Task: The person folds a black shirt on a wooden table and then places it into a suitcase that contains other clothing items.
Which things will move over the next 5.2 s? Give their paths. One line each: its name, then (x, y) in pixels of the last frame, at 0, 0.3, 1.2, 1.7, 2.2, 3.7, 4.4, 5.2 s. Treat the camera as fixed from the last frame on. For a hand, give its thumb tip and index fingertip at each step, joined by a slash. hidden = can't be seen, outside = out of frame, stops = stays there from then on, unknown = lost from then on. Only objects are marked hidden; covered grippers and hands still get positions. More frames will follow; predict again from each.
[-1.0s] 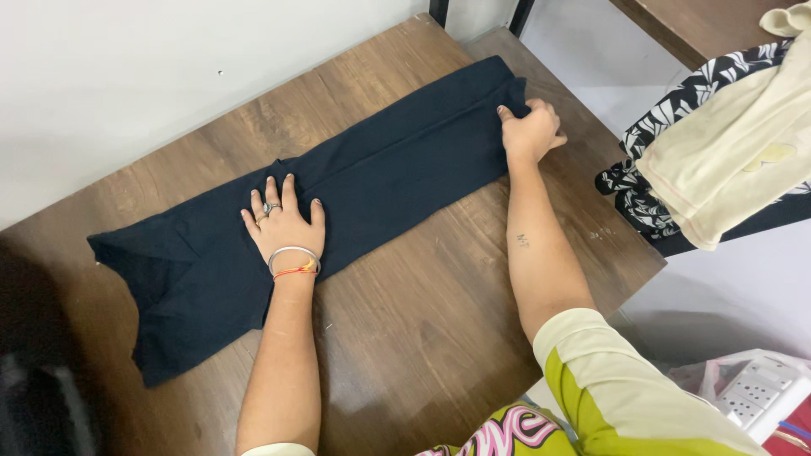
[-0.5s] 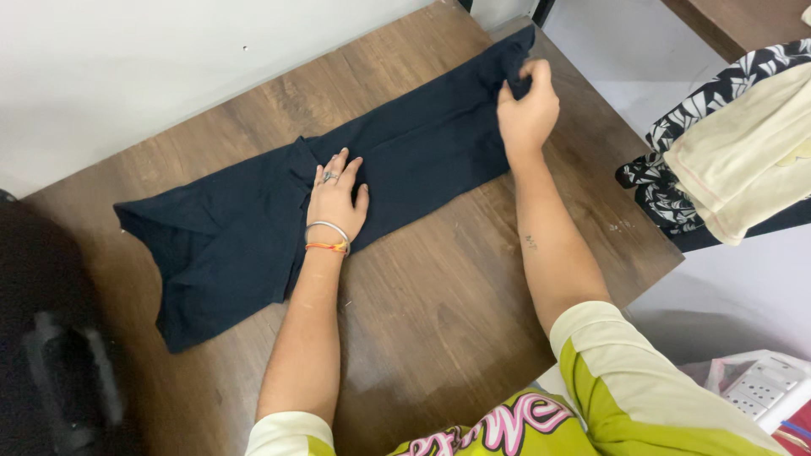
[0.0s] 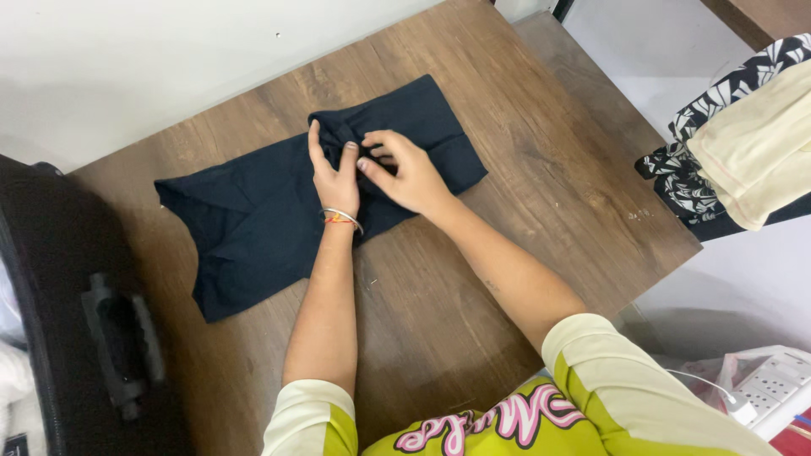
black shirt: (317, 203) (317, 200) (308, 205) (316, 196) (344, 174) (377, 161) (370, 195) (366, 197)
left hand: (345, 148)/(310, 120) (353, 150)/(313, 119) (358, 165)/(326, 163) (318, 147)/(306, 130) (363, 163)/(318, 139) (271, 143)/(294, 137) (295, 150)/(272, 165) (279, 143)/(281, 162)
right hand: (367, 164)/(370, 142) (398, 143)/(400, 129) (439, 113)/(453, 113) (429, 111)/(446, 107) (461, 105)/(483, 100) (371, 172)/(392, 130) (394, 136)/(416, 143) (398, 119)/(413, 125)

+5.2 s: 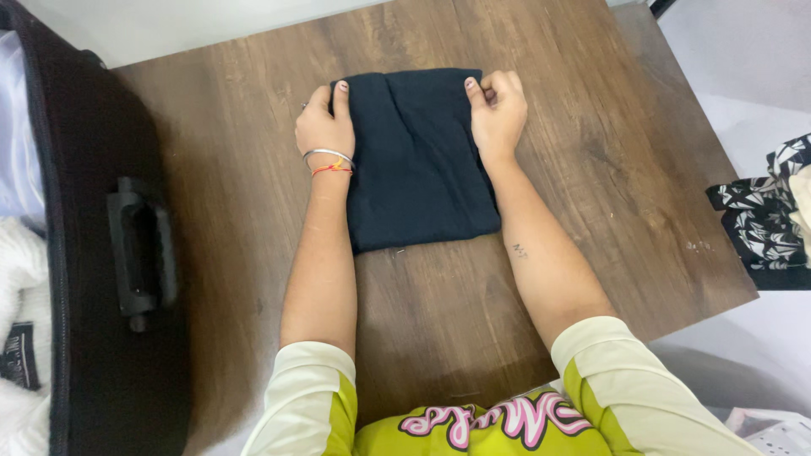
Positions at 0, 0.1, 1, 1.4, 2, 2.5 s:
black shirt: (416, 160) (419, 159) (418, 156) (414, 149) (413, 145) (403, 145)
left hand: (341, 82)/(337, 104) (338, 81)/(337, 101) (356, 97)/(351, 75) (324, 85)/(301, 70) (437, 123)/(410, 84) (376, 126)/(309, 105)
right hand: (469, 83)/(482, 93) (484, 78)/(494, 93) (475, 83)/(475, 76) (511, 68)/(515, 70) (461, 94)/(476, 96) (425, 115)/(457, 81)

